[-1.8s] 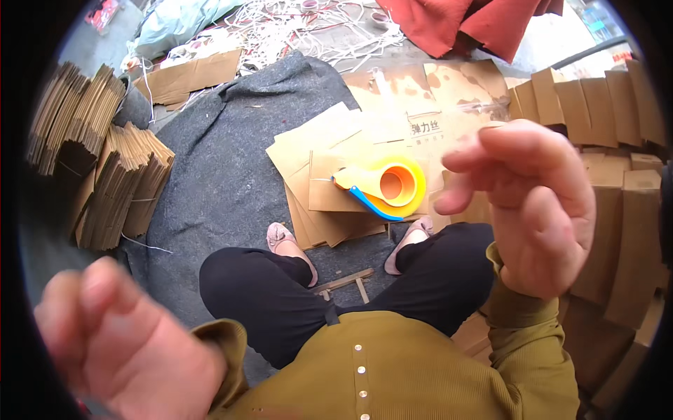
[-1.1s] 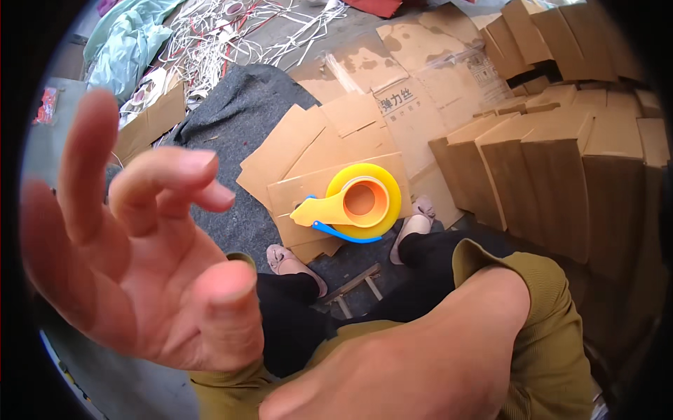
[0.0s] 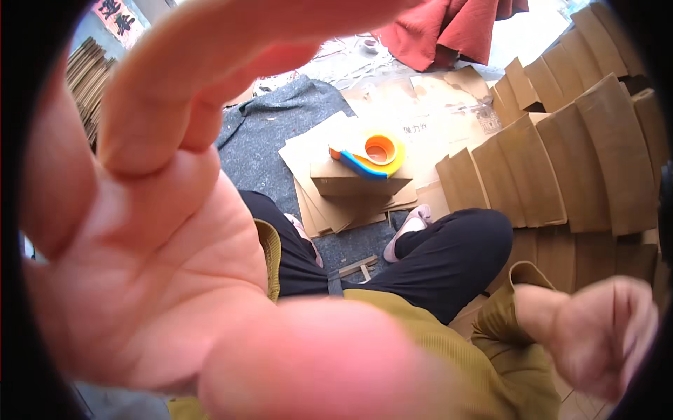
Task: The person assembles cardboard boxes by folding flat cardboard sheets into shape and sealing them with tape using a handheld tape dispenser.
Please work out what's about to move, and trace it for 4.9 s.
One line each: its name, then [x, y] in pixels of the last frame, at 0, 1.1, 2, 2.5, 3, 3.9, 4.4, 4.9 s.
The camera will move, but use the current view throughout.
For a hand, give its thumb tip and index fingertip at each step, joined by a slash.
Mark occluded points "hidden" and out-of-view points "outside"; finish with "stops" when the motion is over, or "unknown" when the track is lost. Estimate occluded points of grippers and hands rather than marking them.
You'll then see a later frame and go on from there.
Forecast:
yellow and blue tape dispenser: [371, 155] [422, 107] [409, 179] [413, 184] stops
brown cardboard box: [352, 176] [358, 173] [351, 170] [356, 167] [361, 168] [350, 127] [387, 119] [470, 113]
left hand: [269, 111]/outside [325, 174]/[302, 159] [321, 179]/[310, 166] [315, 177]/[303, 164] [319, 177]/[303, 164] [312, 174]/[302, 166] [344, 126]/[337, 116] [409, 136]/[407, 126]

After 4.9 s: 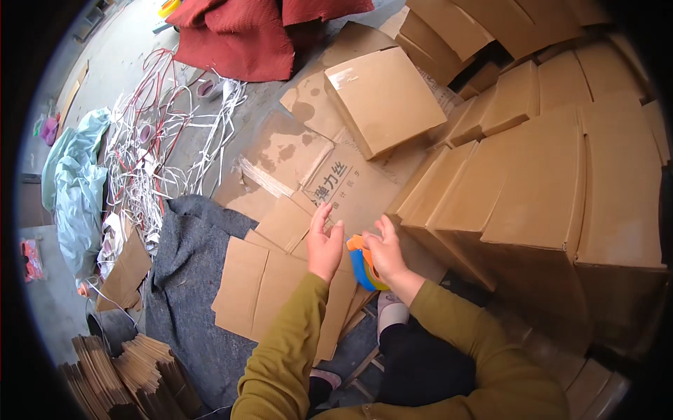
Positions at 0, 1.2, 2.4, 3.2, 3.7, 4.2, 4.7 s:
brown cardboard box: [271, 294] [262, 318] [273, 326] [269, 413] outside [286, 403] [278, 387]
left hand: [337, 221]/[327, 201] [283, 336]/[272, 333] [292, 341]/[291, 337] [324, 379]/[298, 363] [298, 381]/[270, 371] [281, 364]/[267, 347] [306, 347]/[301, 342]
right hand: [365, 231]/[382, 214] [329, 293]/[328, 270] [331, 291]/[335, 266] [290, 371]/[285, 344] [298, 358]/[288, 335] [286, 325]/[285, 300] [341, 386]/[333, 375]

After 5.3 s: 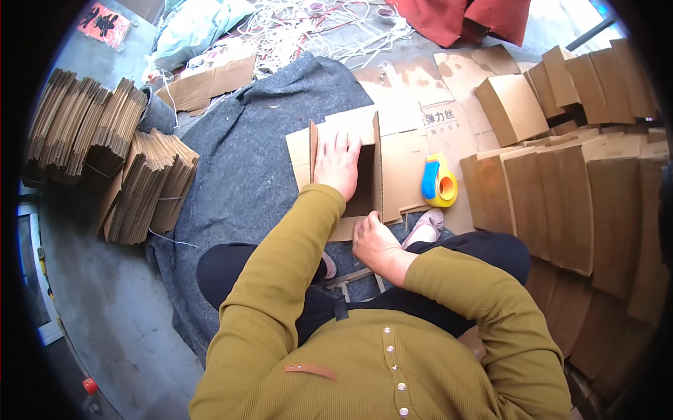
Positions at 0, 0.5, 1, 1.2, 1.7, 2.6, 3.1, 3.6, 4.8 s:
brown cardboard box: [349, 176] [349, 177] [335, 172] [339, 175] [339, 180] [343, 181] [343, 177] [345, 176] [341, 169]
small cardboard scrap: hidden hidden hidden hidden [331, 246] [331, 243] [310, 230] [291, 218] hidden
left hand: [344, 160]/[353, 132] [323, 189]/[311, 160] [338, 182]/[317, 159] [338, 181]/[323, 157] [341, 184]/[326, 159] [325, 242]/[320, 232] [313, 226]/[310, 221] [347, 232]/[353, 215] [348, 218]/[346, 219]
right hand: [362, 243]/[363, 228] [366, 244]/[364, 232] [345, 190]/[353, 155] [342, 190]/[342, 164] [350, 184]/[347, 167] [334, 137]/[334, 115] [334, 135]/[334, 113] [338, 141]/[333, 117] [426, 190]/[439, 194]

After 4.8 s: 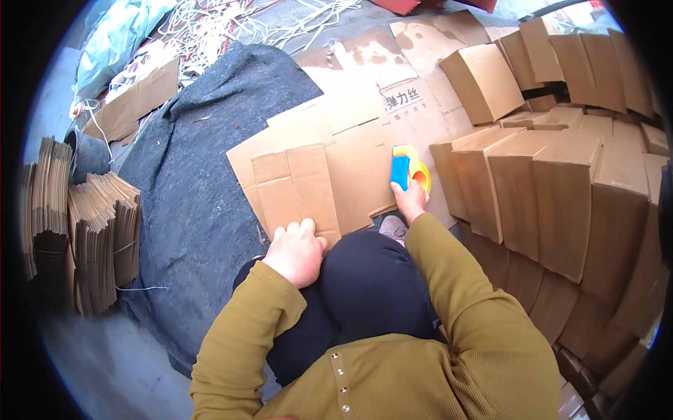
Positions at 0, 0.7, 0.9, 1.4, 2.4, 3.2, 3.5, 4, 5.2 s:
yellow and blue tape dispenser: [409, 172] [416, 204] [406, 233] [381, 248] [366, 167] [404, 166] [425, 160] [384, 158] [436, 313]
brown cardboard box: [297, 192] [285, 199] [285, 199] [285, 199] [316, 204] [303, 207] [301, 206] [300, 206] [292, 239]
left hand: [317, 254]/[315, 253] [358, 238]/[378, 202] [350, 272]/[374, 244] [308, 237]/[316, 234] [269, 167]/[269, 169] [298, 145]/[297, 150] [295, 144]/[295, 150] [290, 149]/[287, 148] [345, 294]/[367, 285]
right hand: [394, 183]/[409, 185] [427, 239]/[432, 211] [427, 275]/[426, 236] [413, 301]/[416, 261] [379, 165]/[396, 165] [423, 165]/[429, 165] [436, 157]/[445, 154] [331, 168]/[336, 158] [477, 282]/[453, 249]

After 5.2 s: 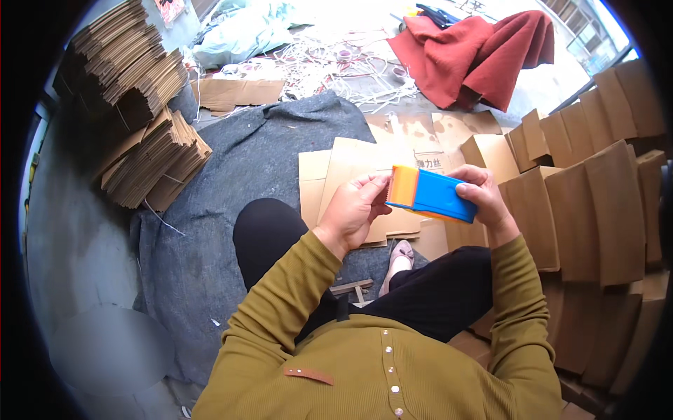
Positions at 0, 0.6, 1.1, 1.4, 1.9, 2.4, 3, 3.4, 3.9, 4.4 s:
yellow and blue tape dispenser: [433, 194] [391, 218] [375, 219] [380, 219] [380, 218] [379, 216] [416, 226] [415, 231] [420, 235] [382, 239]
brown cardboard box: [360, 173] [360, 173] [360, 173] [343, 183] [345, 187] [349, 184] [349, 188] stops
left hand: [383, 174]/[395, 178] [313, 192]/[309, 200] [319, 207]/[320, 211] [319, 207]/[323, 210] [307, 218]/[302, 213] [345, 238]/[346, 235] stops
right hand: [457, 188]/[444, 181] [403, 217]/[408, 222] [379, 215]/[390, 221] [384, 213]/[394, 220] [386, 211]/[396, 218] [384, 207]/[392, 215] [423, 223]/[432, 229] [424, 228]/[433, 235] [427, 233]/[433, 240] [378, 233]/[390, 235]

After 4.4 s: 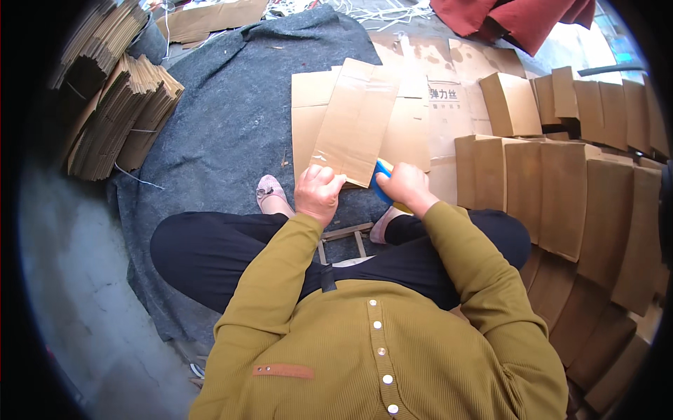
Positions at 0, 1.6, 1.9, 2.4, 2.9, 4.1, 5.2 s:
yellow and blue tape dispenser: [387, 184] [411, 163] [413, 218] [449, 178] [470, 153] [386, 131] [357, 128]
brown cardboard box: [355, 123] [359, 125] [342, 129] [358, 129] [340, 127] [340, 127] [355, 139]
left hand: [337, 184]/[341, 180] [385, 84]/[360, 70] [355, 54]/[334, 65] [305, 102]/[283, 116] [382, 110]/[405, 120] [280, 101]/[281, 106] [312, 120]/[315, 122]
right hand: [383, 177]/[396, 179] [371, 135]/[389, 145] [364, 223]/[374, 217] [405, 158]/[414, 159] [497, 160]/[488, 155] [390, 124]/[411, 136] [351, 116]/[382, 121]

